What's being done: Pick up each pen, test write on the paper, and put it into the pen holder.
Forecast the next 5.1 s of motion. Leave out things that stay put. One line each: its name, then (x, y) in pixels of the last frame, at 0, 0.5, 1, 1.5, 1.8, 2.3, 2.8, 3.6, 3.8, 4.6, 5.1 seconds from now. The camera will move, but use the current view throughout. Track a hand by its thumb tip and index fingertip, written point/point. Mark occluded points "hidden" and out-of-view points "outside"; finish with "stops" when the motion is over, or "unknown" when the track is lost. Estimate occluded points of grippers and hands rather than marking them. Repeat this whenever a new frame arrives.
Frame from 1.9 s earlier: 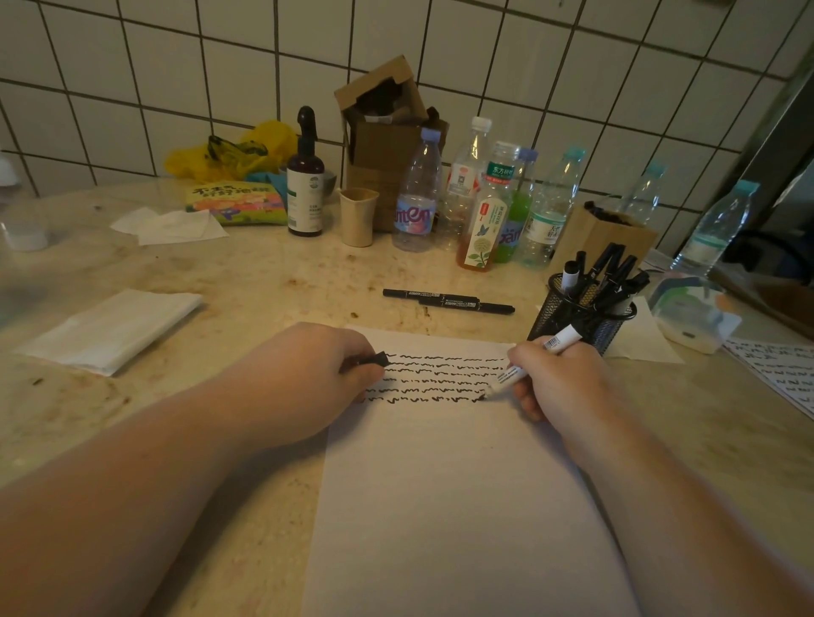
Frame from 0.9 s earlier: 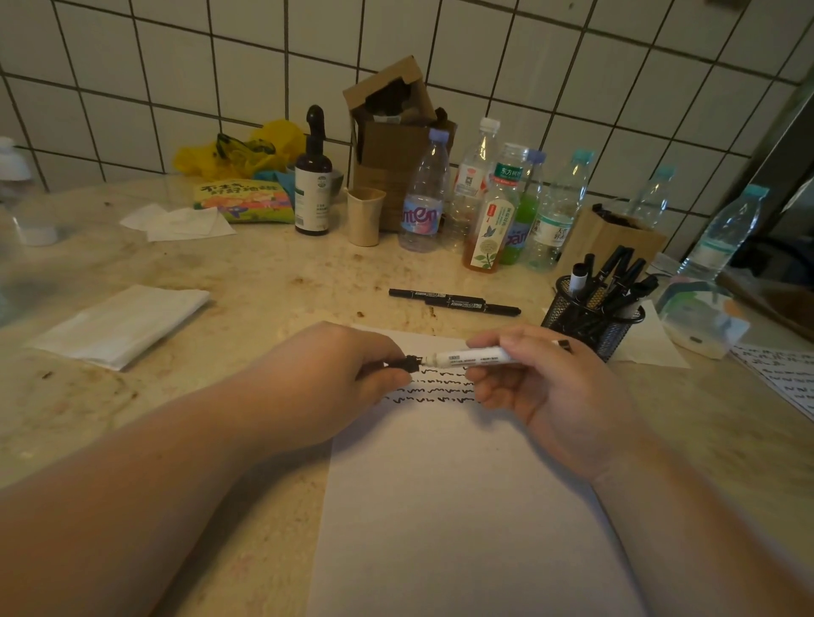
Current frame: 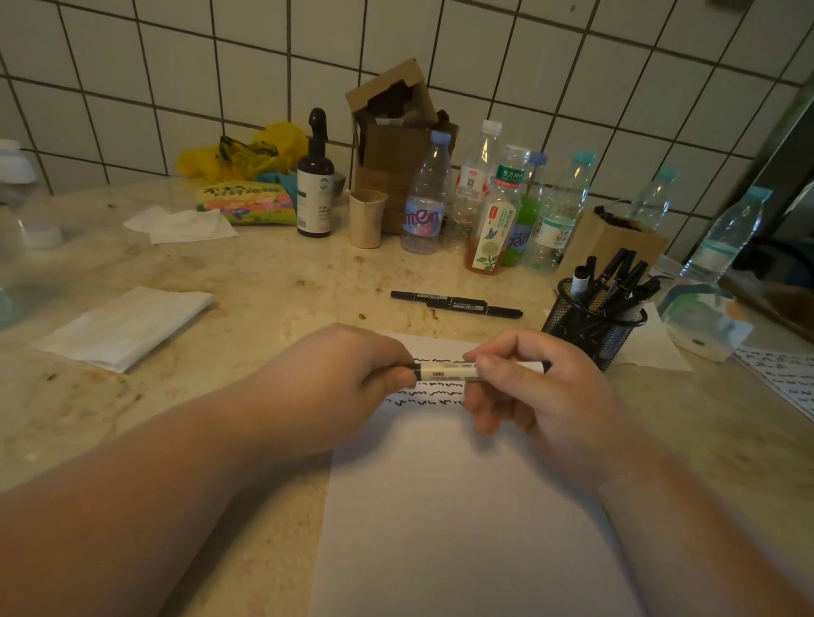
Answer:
white marker with black ends: (471, 371) (668, 285) (619, 292) (601, 293) (591, 294) stops
black twin-tip marker pen: (474, 307) (474, 307) (474, 307) (474, 307) (474, 307) (460, 314) (468, 300) (479, 372) (520, 375) (565, 328) (575, 353)
slim black pen cap: hidden hidden hidden hidden hidden hidden hidden (430, 384) (399, 412) (379, 355) (391, 361)
left hand: (409, 365)/(410, 380) (410, 350)/(410, 351) (406, 353)/(411, 358) (405, 358)/(411, 360) (405, 364)/(413, 365) (396, 361)/(414, 363) (406, 355)/(413, 357) (433, 389)/(427, 406) (401, 407)/(383, 438) (399, 353)/(394, 360) (386, 354)/(401, 363)
right hand: (480, 360)/(466, 362) (689, 278)/(683, 272) (630, 257)/(636, 255) (573, 262)/(589, 241) (473, 312)/(456, 300) (475, 310)/(469, 298) (459, 278)/(454, 272) (450, 361)/(470, 379) (515, 356)/(539, 364) (531, 319)/(529, 343) (539, 350)/(531, 370)

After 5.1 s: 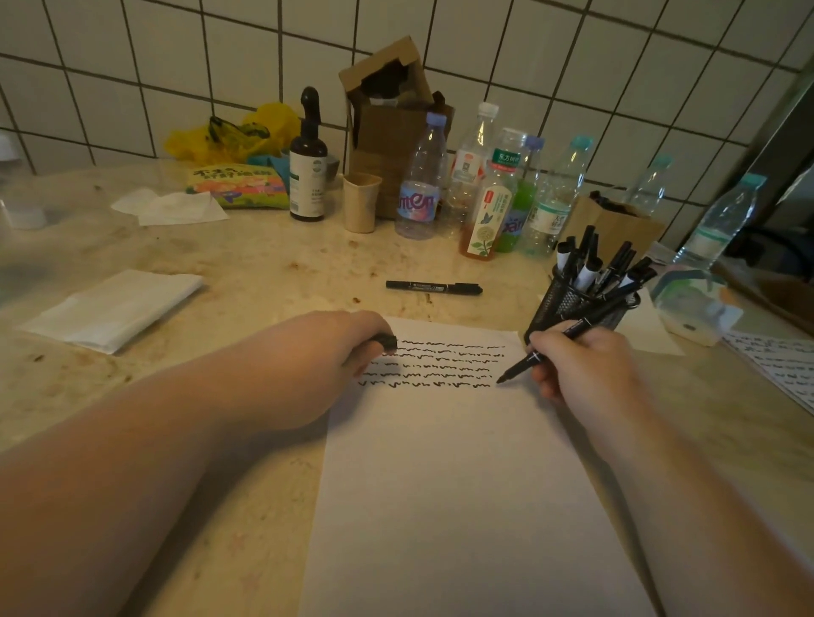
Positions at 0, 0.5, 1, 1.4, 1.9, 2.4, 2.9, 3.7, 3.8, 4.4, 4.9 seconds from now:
black twin-tip marker pen: (568, 335) (569, 338) (574, 338) (522, 336) (478, 347) (458, 368) (469, 325) (628, 251) (611, 263) hidden hidden
slim black pen cap: (385, 342) (384, 357) (385, 356) (399, 345) (401, 350) hidden hidden hidden hidden hidden hidden
left hand: (380, 335)/(396, 345) (388, 352)/(373, 380) (388, 354)/(386, 373) (399, 346)/(396, 355) (404, 349)/(407, 355) (399, 340)/(388, 383) (410, 324)/(410, 356) (398, 338)/(382, 362) stops
right hand: (533, 332)/(524, 352) (532, 339)/(523, 358) (543, 336)/(532, 356) (512, 327)/(501, 331) (497, 345)/(487, 341) (474, 368)/(462, 364) (517, 321)/(502, 322) (622, 223)/(625, 241) (606, 225)/(608, 256) (448, 273)/(436, 257) (454, 296)/(439, 280)

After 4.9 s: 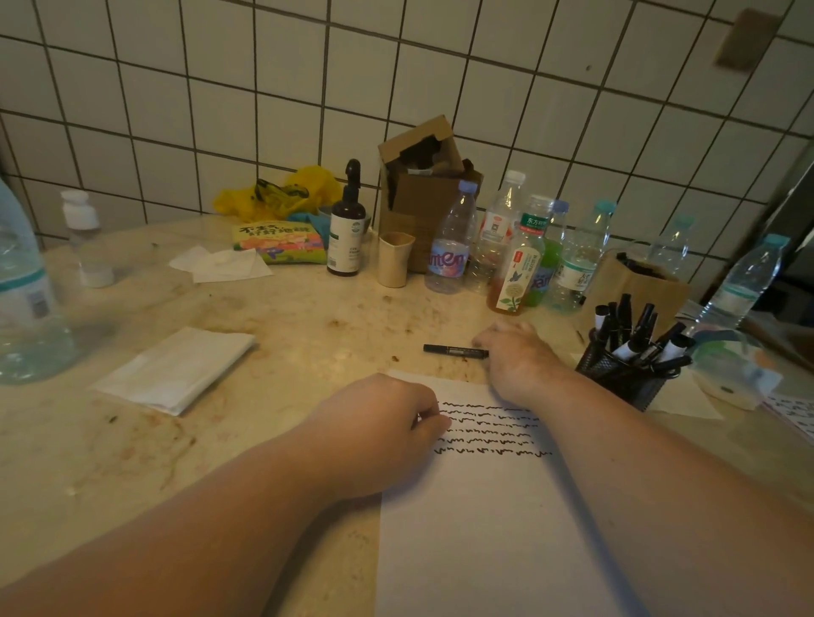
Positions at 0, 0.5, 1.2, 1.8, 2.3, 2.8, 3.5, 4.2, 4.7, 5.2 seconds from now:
black twin-tip marker pen: (467, 352) (491, 361) (521, 417) (489, 435) (481, 440) (497, 433) (521, 395) (488, 411) (496, 393) (554, 343)
slim black pen cap: hidden hidden (474, 427) (408, 387) (410, 396) (412, 394) (422, 393) (442, 414) hidden hidden
left hand: (448, 409)/(429, 432) (466, 407)/(446, 412) (463, 427)/(456, 458) (416, 387)/(402, 406) (422, 396)/(403, 413) (423, 392)/(405, 415) (422, 392)/(424, 397) (435, 410)/(430, 420) (446, 400)/(440, 441) (453, 428)/(437, 436)
right hand: (488, 355)/(473, 338) (473, 360)/(480, 375) (502, 393)/(515, 425) (461, 426)/(456, 445) (454, 432)/(450, 449) (471, 426)/(466, 445) (516, 381)/(499, 385) (484, 403)/(471, 406) (507, 387)/(482, 381) (560, 337)/(551, 344)

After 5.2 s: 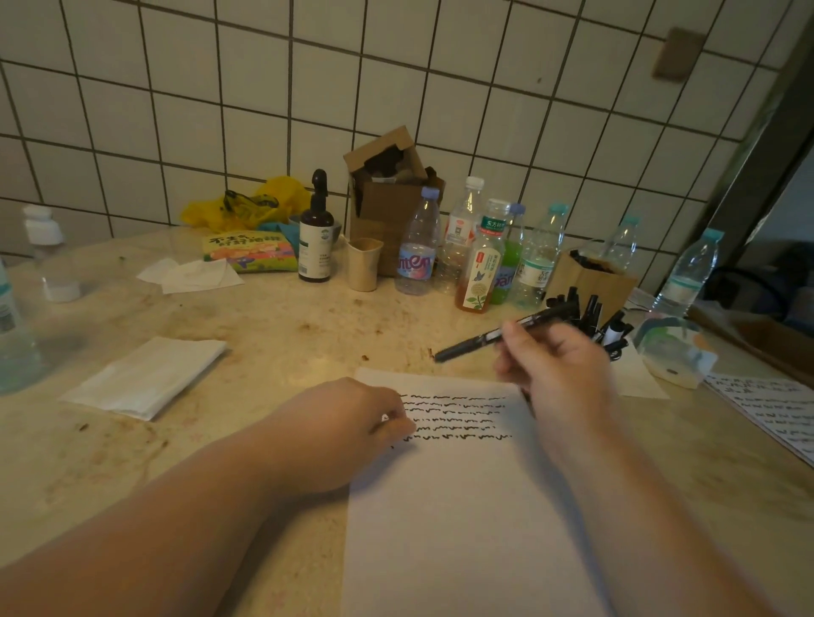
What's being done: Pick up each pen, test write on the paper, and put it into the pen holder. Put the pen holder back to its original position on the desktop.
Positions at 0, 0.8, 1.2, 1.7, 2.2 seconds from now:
black twin-tip marker pen: (502, 332) (576, 309) hidden hidden hidden
black mesh pen holder: (593, 350) (593, 350) (593, 350) (562, 373) (495, 325)
left hand: (415, 415)/(402, 425) (408, 411)/(404, 422) (406, 411)/(405, 420) (405, 412)/(403, 418) (408, 431)/(399, 431)
right hand: (508, 326)/(501, 333) (566, 307)/(579, 310) (554, 325)/(603, 281) (538, 355)/(569, 340) (473, 316)/(501, 296)

